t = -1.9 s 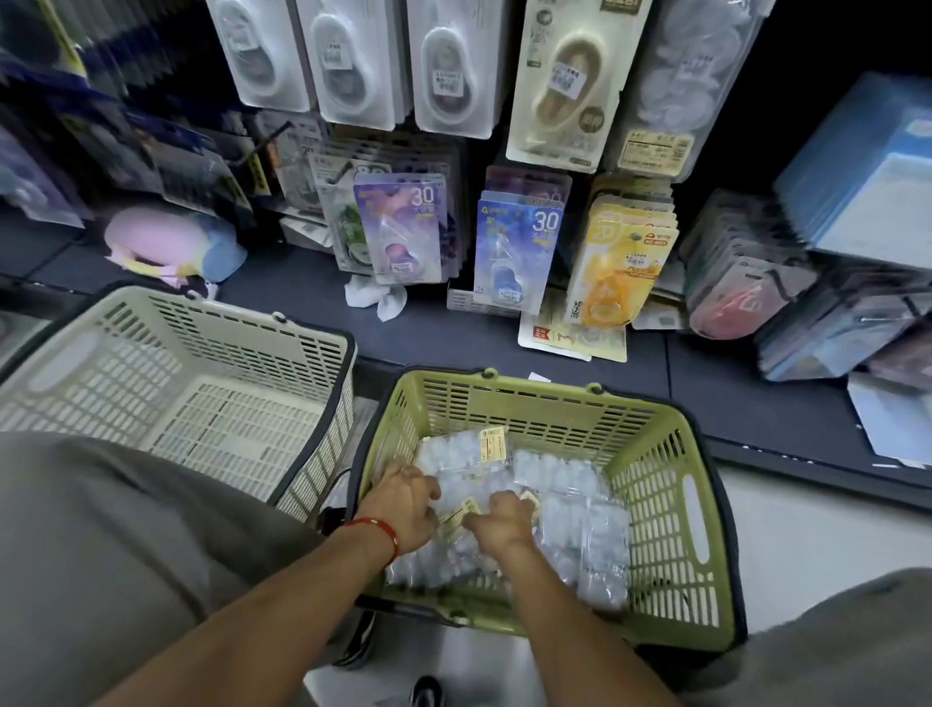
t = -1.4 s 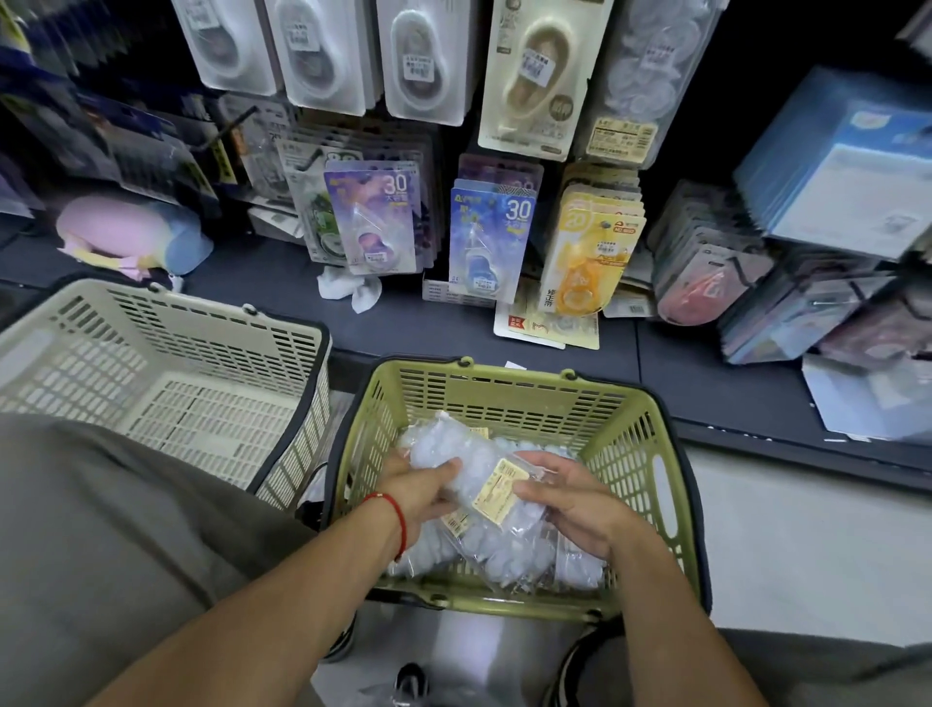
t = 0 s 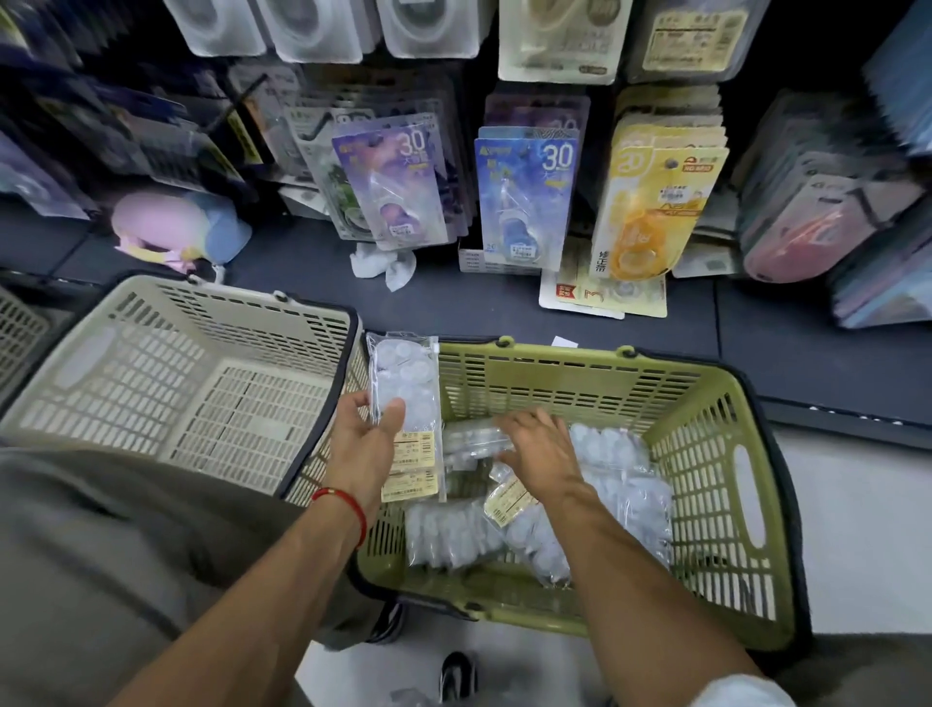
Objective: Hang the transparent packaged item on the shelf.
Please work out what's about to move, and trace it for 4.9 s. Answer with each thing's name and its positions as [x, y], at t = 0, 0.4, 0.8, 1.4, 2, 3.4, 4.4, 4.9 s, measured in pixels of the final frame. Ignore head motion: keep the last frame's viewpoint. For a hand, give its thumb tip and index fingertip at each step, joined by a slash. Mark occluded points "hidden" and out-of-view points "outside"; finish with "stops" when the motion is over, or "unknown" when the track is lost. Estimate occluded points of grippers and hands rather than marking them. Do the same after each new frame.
clear correction tape pack: [478, 439] [534, 425] [544, 412] [525, 402] [574, 302] [556, 32] outside outside
clear correction tape pack: [406, 404] [420, 406] [474, 415] [451, 402] [479, 283] outside [530, 28] [688, 8]
clear correction tape pack: [411, 485] [434, 488] [493, 507] [478, 501] [506, 409] [512, 183] [519, 203] [540, 103]
left hand: [397, 395]/[384, 394] [414, 397]/[400, 396] [482, 417]/[463, 399] [498, 417]/[459, 382] [522, 306]/[486, 271] outside outside [564, 31]/outside
right hand: [494, 451]/[493, 413] [551, 441]/[560, 423] [541, 433]/[554, 425] [507, 440]/[556, 371] [567, 351]/[580, 285] outside outside outside/[713, 14]

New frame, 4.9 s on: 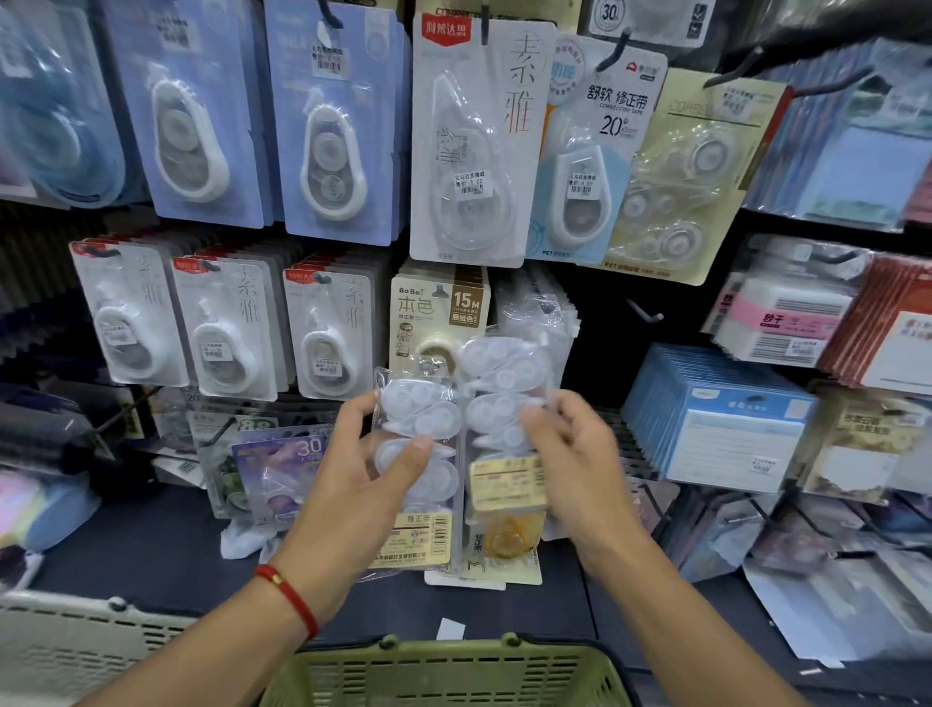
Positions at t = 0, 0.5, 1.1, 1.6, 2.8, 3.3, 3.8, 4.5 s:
clear correction tape pack: [505, 423] [652, 401] [648, 412] [650, 401] [600, 350] [600, 350] hidden hidden
clear correction tape pack: [417, 469] [425, 467] [428, 470] [426, 472] [634, 399] [609, 365] stops
left hand: [430, 442]/[404, 396] [420, 474]/[411, 398] [436, 471]/[420, 396] [434, 470]/[417, 399] [455, 505]/[475, 441] [495, 499]/[539, 437] [516, 451]/[550, 368] outside
right hand: [522, 404]/[520, 424] [675, 395]/[676, 425] [670, 402]/[687, 437] [673, 395]/[676, 431] [670, 383]/[649, 413] [639, 412]/[650, 381] [601, 459]/[597, 398] outside

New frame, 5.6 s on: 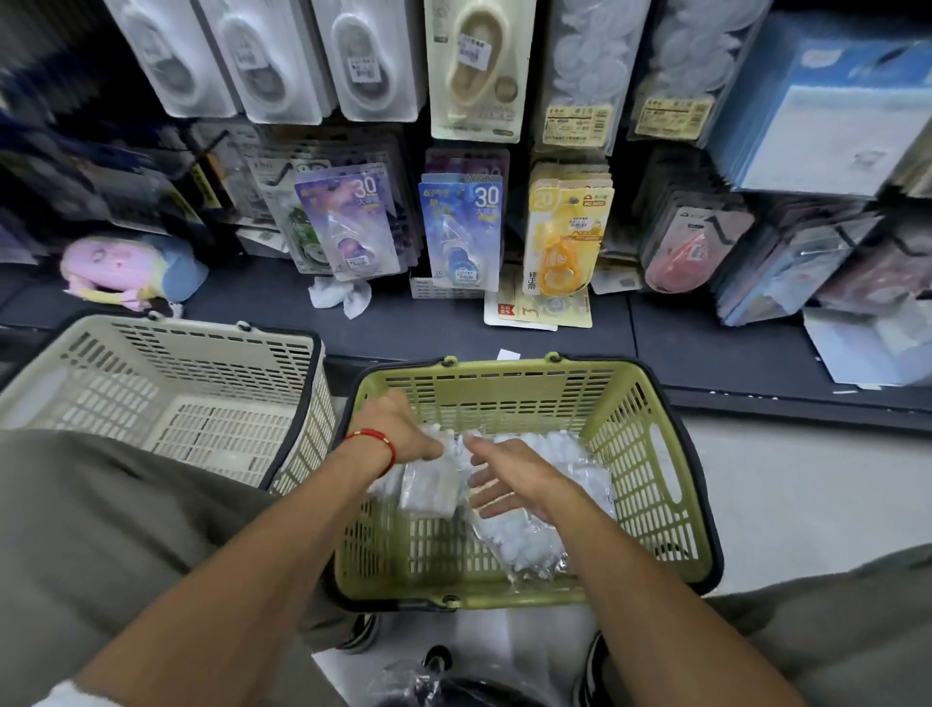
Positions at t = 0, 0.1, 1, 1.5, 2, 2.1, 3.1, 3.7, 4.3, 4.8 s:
clear correction tape pack: hidden hidden [511, 496] [508, 488] [545, 339] [553, 331] [624, 161] outside [745, 5] outside
clear correction tape pack: [430, 474] [442, 431] [417, 441] [417, 433] [446, 398] [451, 388] [545, 137] [546, 104] [543, 112] [554, 121]
left hand: [433, 453]/[407, 431] [449, 431]/[427, 398] [431, 432]/[387, 430] [430, 426]/[400, 426] [463, 404]/[443, 402] [470, 395]/[449, 396] [574, 101]/[534, 118] [548, 80]/[521, 50] [538, 94]/[523, 72] [557, 100]/[529, 83]
right hand: [463, 437]/[470, 462] [463, 399]/[452, 434] [497, 515]/[503, 468] [490, 496]/[494, 471] [572, 355]/[588, 336] [581, 356]/[599, 341] [608, 199]/[623, 158] [753, 32]/[738, 42] [760, 21]/[743, 25] [571, 137]/[577, 143]

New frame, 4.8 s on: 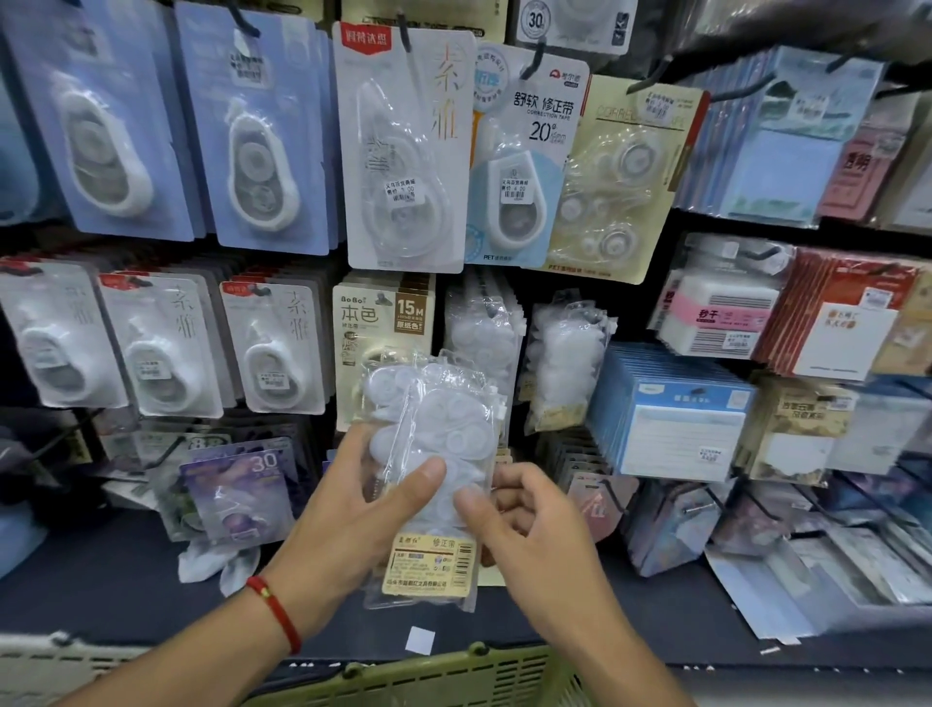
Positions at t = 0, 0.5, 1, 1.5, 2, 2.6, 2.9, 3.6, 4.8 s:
clear correction tape pack: [441, 481] [578, 421] [594, 404] [573, 376] [573, 376] hidden hidden hidden hidden
clear correction tape pack: hidden [423, 457] [426, 463] [431, 471] [486, 482] [587, 405] [587, 406] [580, 376] hidden
clear correction tape pack: hidden hidden hidden hidden [414, 453] [424, 456] [426, 456] [500, 455] [568, 366]
left hand: [442, 468]/[421, 427] [427, 474]/[403, 420] [426, 475]/[404, 422] [433, 482]/[411, 428] [415, 459]/[407, 424] [413, 459]/[407, 425] [414, 461]/[410, 426] [446, 482]/[445, 447] [425, 474]/[431, 431]
right hand: [459, 493]/[468, 479] [600, 415]/[594, 416] [621, 405]/[605, 391] [571, 431]/[577, 404] [508, 452]/[498, 448] [618, 373]/[609, 373] [613, 373]/[607, 375] [518, 451]/[515, 460] [550, 430]/[553, 379]

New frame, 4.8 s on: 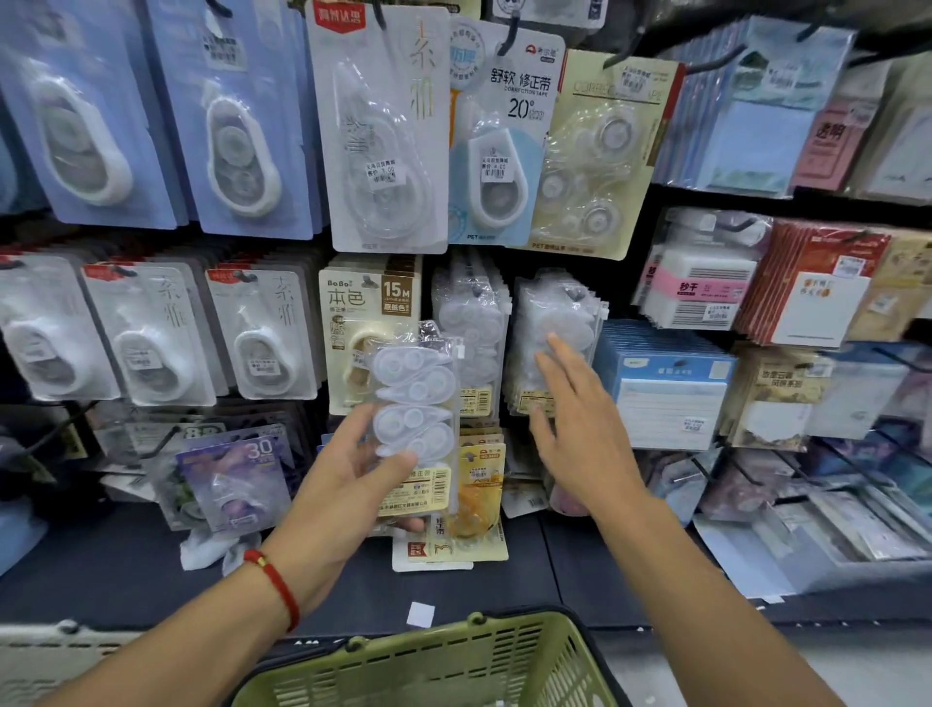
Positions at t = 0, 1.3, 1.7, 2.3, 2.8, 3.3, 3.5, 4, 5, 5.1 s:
clear correction tape pack: [417, 426] [574, 380] [576, 376] [539, 392] stops
left hand: [416, 450]/[421, 409] [485, 512]/[494, 431] [461, 505]/[476, 447] [365, 704]/[377, 704] outside outside outside outside outside outside
right hand: [538, 406]/[541, 356] [582, 379]/[571, 389] [586, 374]/[570, 386] [509, 687]/[518, 696] outside outside outside outside outside outside/[481, 706]

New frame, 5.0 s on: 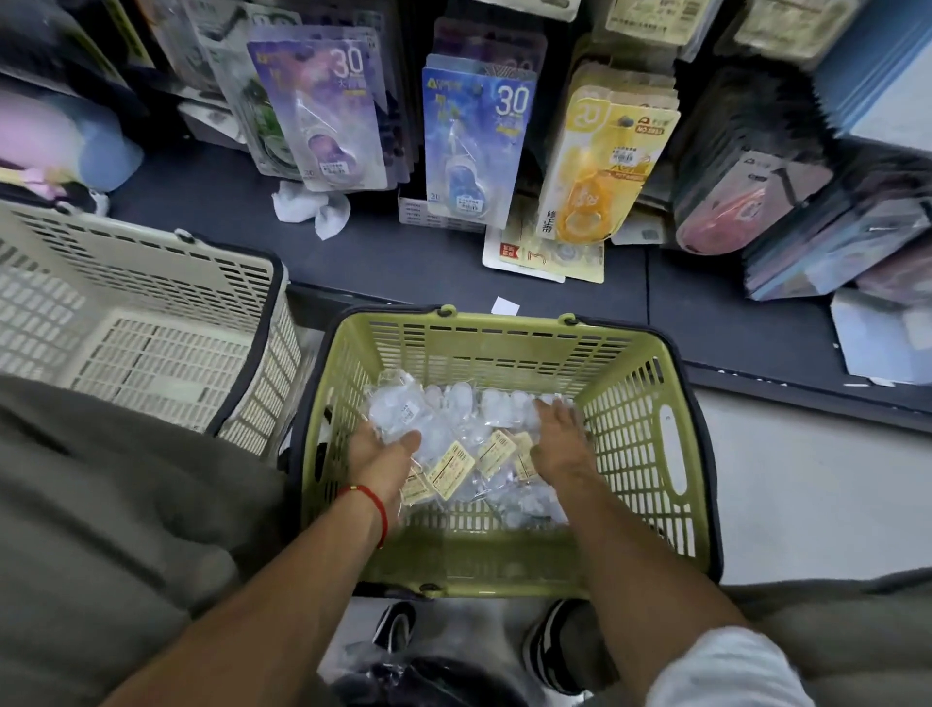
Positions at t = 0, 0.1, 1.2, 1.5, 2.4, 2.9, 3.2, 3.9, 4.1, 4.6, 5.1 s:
clear correction tape pack: hidden hidden hidden hidden [547, 431] [591, 327] [719, 173] outside outside outside outside
clear correction tape pack: hidden hidden hidden hidden hidden hidden hidden [587, 12] [577, 3] [627, 22] outside
bunch of clear correction tape packs: [415, 437] [411, 438] [452, 479] [433, 440] [394, 440] [488, 335] [563, 158] outside outside outside outside
left hand: [418, 438]/[399, 428] [414, 437]/[397, 427] [457, 407]/[449, 419] [441, 432]/[411, 420] [406, 426]/[365, 421] [519, 305]/[504, 313] [693, 124]/[514, 118] [627, 6]/outside outside outside outside
right hand: [542, 447]/[540, 395] [549, 431]/[542, 392] [491, 433]/[509, 407] [520, 404]/[525, 407] [556, 427]/[560, 430] [576, 383]/[593, 343] [652, 168]/[690, 181] outside outside outside outside

